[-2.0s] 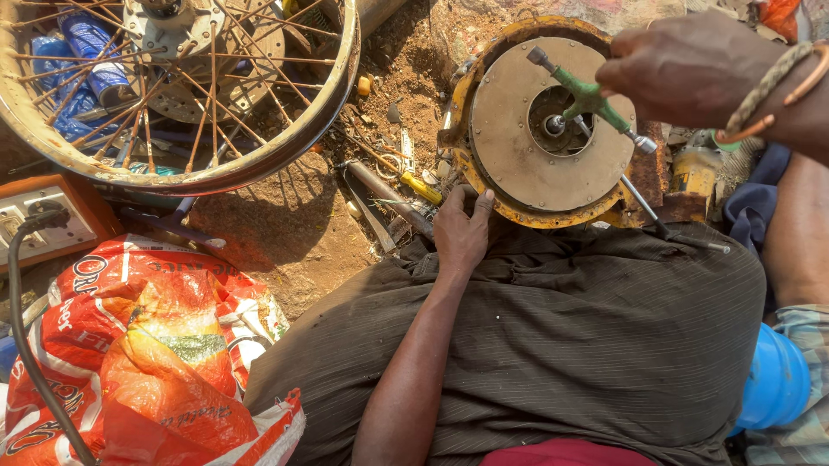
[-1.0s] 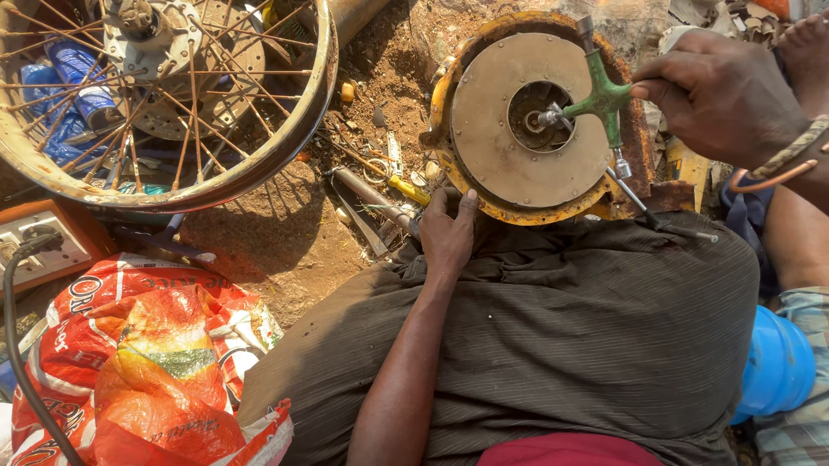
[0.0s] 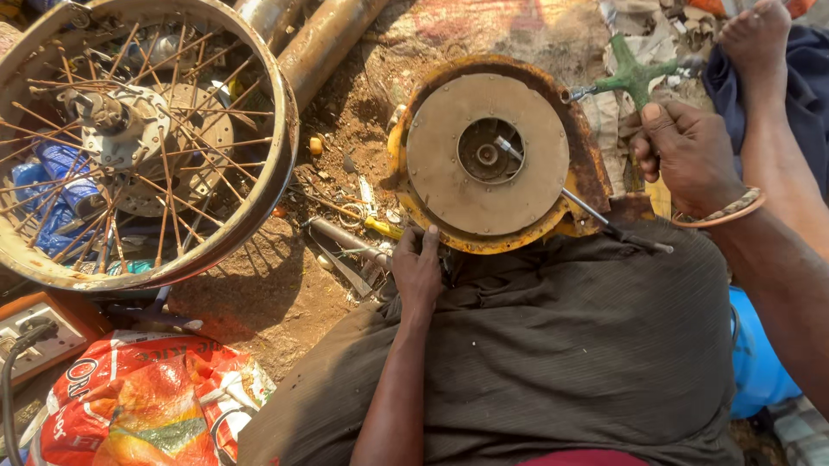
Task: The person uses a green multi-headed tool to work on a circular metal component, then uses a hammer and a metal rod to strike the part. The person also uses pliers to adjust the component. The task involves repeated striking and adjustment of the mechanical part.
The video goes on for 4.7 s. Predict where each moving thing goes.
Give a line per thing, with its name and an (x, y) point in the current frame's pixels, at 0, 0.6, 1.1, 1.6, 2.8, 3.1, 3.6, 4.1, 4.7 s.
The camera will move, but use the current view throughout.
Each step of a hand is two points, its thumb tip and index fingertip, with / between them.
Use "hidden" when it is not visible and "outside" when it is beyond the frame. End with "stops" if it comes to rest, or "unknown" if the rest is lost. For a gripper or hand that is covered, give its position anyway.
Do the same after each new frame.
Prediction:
green cross socket wrench: (633, 78) (536, 251) (547, 149) (524, 126) (506, 132) (514, 133) (507, 131) (505, 127) (523, 120)
left hand: (432, 225)/(432, 238) (495, 267)/(483, 235) (451, 229)/(439, 226) stops
right hand: (639, 117)/(622, 134) (578, 255)/(565, 239) (553, 148)/(559, 134) (525, 129)/(533, 109) (517, 129)/(523, 107) (513, 125)/(522, 107) (510, 135)/(513, 115) (511, 130)/(522, 107) (522, 99)/(517, 91)

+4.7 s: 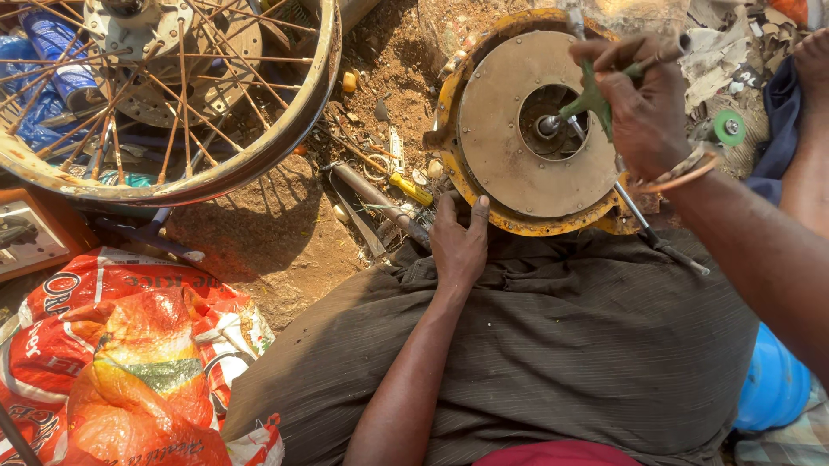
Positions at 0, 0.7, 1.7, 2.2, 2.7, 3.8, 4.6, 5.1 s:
green cross socket wrench: (595, 96) (576, 117) (586, 114) (591, 106) (585, 113) (679, 211) (674, 208) (671, 202)
left hand: (485, 196)/(470, 198) (483, 197)/(468, 216) (492, 199)/(479, 213) (487, 200)/(471, 211) (527, 137)/(510, 87) (507, 123)/(513, 122) (483, 123)/(481, 120) (479, 123)/(477, 122)
right hand: (600, 71)/(598, 60) (578, 128)/(604, 104) (572, 96)/(583, 60) (572, 111)/(577, 83) (571, 98)/(569, 130) (718, 192)/(654, 195) (707, 188)/(638, 195) (703, 184)/(634, 190)

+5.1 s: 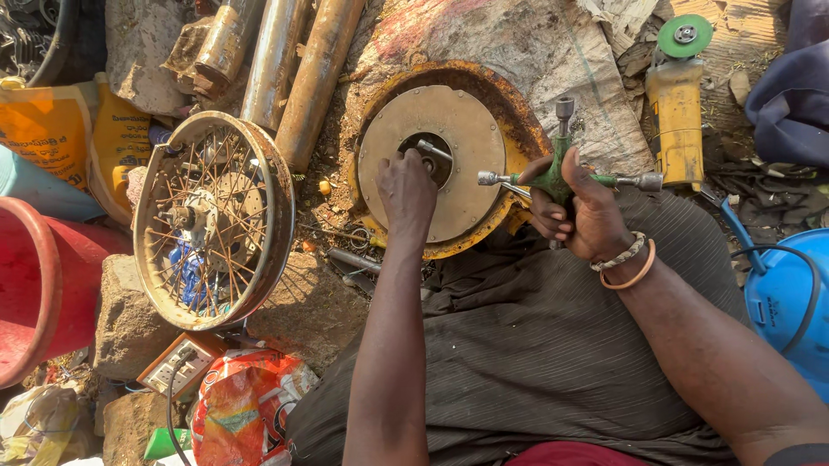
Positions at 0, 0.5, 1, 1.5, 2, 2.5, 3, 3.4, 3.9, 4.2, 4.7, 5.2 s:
green cross socket wrench: (560, 179) (551, 182) (544, 176) (539, 181) (540, 181) (539, 182) (537, 181) (537, 181) (535, 177) (536, 172) (540, 174) (553, 175)
orange and white plastic sack: (246, 406) (246, 406) (246, 406) (246, 406) (246, 406) (246, 406) (246, 406) (246, 406) (246, 406) (246, 406) (246, 406) (244, 457)
left hand: (418, 167)/(418, 166) (418, 168)/(418, 165) (424, 164)/(418, 168) (425, 167)/(426, 165) (429, 160)/(419, 164) (434, 165)/(424, 169) (432, 164)/(421, 171) (433, 165)/(422, 170) (431, 164)/(422, 171) (428, 165)/(421, 167) (220, 432)/(213, 438) outside
right hand: (577, 151)/(523, 181) (566, 156)/(516, 188) (551, 163)/(513, 170) (543, 166)/(512, 177) (546, 166)/(514, 176) (544, 167)/(513, 176) (545, 168)/(511, 176) (545, 168)/(512, 176) (543, 162)/(513, 171) (542, 158)/(514, 166) (550, 160)/(512, 173) (558, 165)/(521, 192)

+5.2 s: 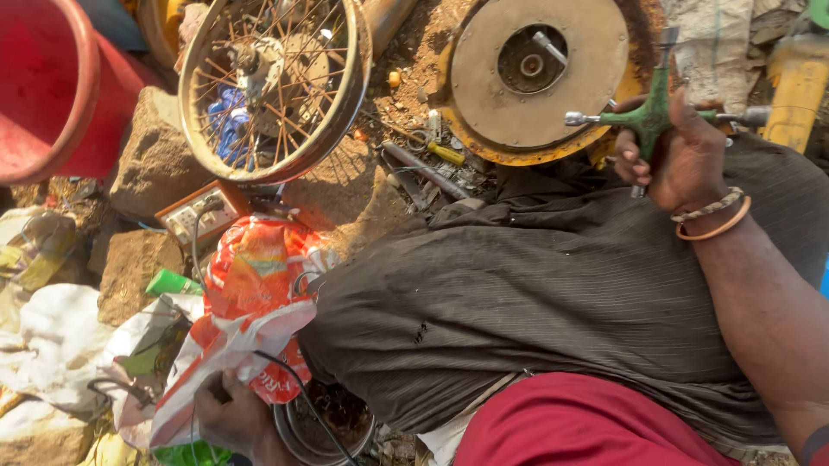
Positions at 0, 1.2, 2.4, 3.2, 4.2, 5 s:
green cross socket wrench: (652, 118) (681, 102) (704, 36) stops
steel T-handle socket wrench: (551, 49) (551, 49) (630, 116) (706, 85) outside (746, 61)
orange and white plastic sack: (246, 317) (232, 322) (244, 299) stops
left hand: (229, 373)/(224, 379) (213, 316)/(199, 316) (327, 285)/(319, 302) (421, 325)/(411, 325) (505, 218)/(469, 204) (501, 264)/(489, 267)
right hand: (687, 90)/(624, 117) (708, 93)/(662, 108) (718, 131)/(747, 138) outside outside outside

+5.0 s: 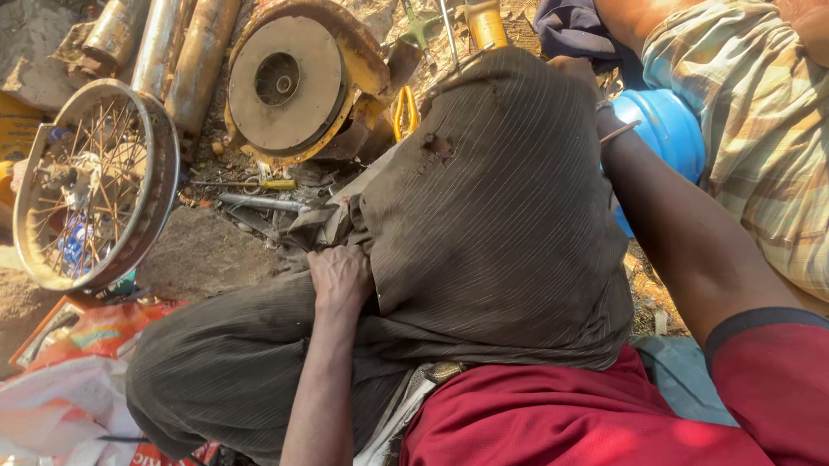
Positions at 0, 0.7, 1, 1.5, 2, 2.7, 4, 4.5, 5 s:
yellow angle grinder with green disc: (486, 23) (492, 30) (551, 25) outside (692, 328) (656, 302) hidden hidden hidden
left hand: (360, 255)/(354, 264) (369, 288)/(369, 283) (352, 223)/(338, 221) (353, 215)/(348, 214) (339, 208)/(332, 210) (342, 207)/(334, 209) outside (80, 376)/(87, 370) outside
right hand: (512, 71)/(525, 64) (481, 73)/(505, 54) (546, 63)/(559, 63) outside (679, 363)/(716, 365) (633, 364)/(691, 368) unknown

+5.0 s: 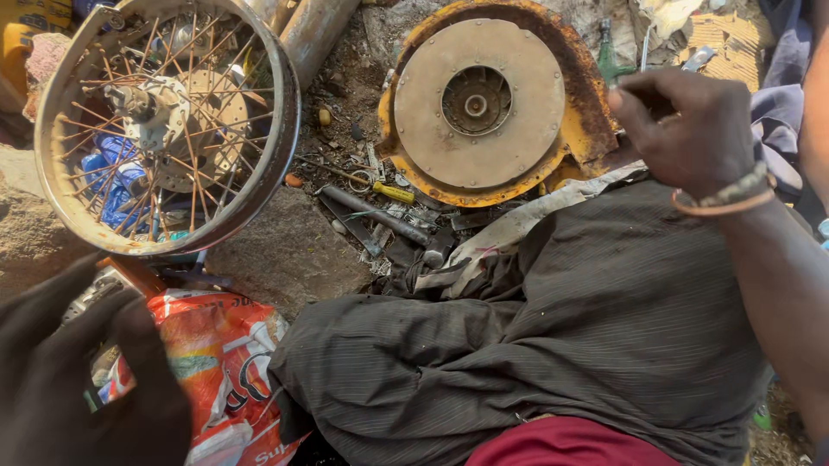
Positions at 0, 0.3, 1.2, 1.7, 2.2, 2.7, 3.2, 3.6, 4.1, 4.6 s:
rusty yellow blower housing with impeller: (487, 104) (482, 104) (465, 112) (462, 113) (410, 122) (411, 109) stops
hammer with steel pipe handle: (378, 216) (378, 216) (378, 216) (378, 216) (378, 216) (378, 216) (378, 216) (378, 216) (371, 208) (478, 262)
flat dark metal bar: (352, 225) (352, 225) (352, 225) (352, 225) (352, 225) (352, 225) (352, 225) (366, 255) (300, 208) (307, 179)
left hand: (205, 245)/(190, 249) (372, 181)/(367, 178) (382, 180)/(380, 172) (375, 181)/(381, 173) (374, 168)/(363, 156) (379, 177)/(361, 177) (340, 210)/(322, 212) (356, 220)/(344, 234) (302, 208)/(306, 195) (321, 174)/(316, 153)
right hand: (615, 103)/(625, 98) (595, 94)/(619, 83) (562, 115)/(556, 95) (549, 148)/(537, 146) (472, 178)/(465, 125) (492, 140)/(484, 109) (578, 78)/(570, 68) (508, 198)/(503, 194) (404, 236)/(396, 209) (488, 266)/(492, 271)

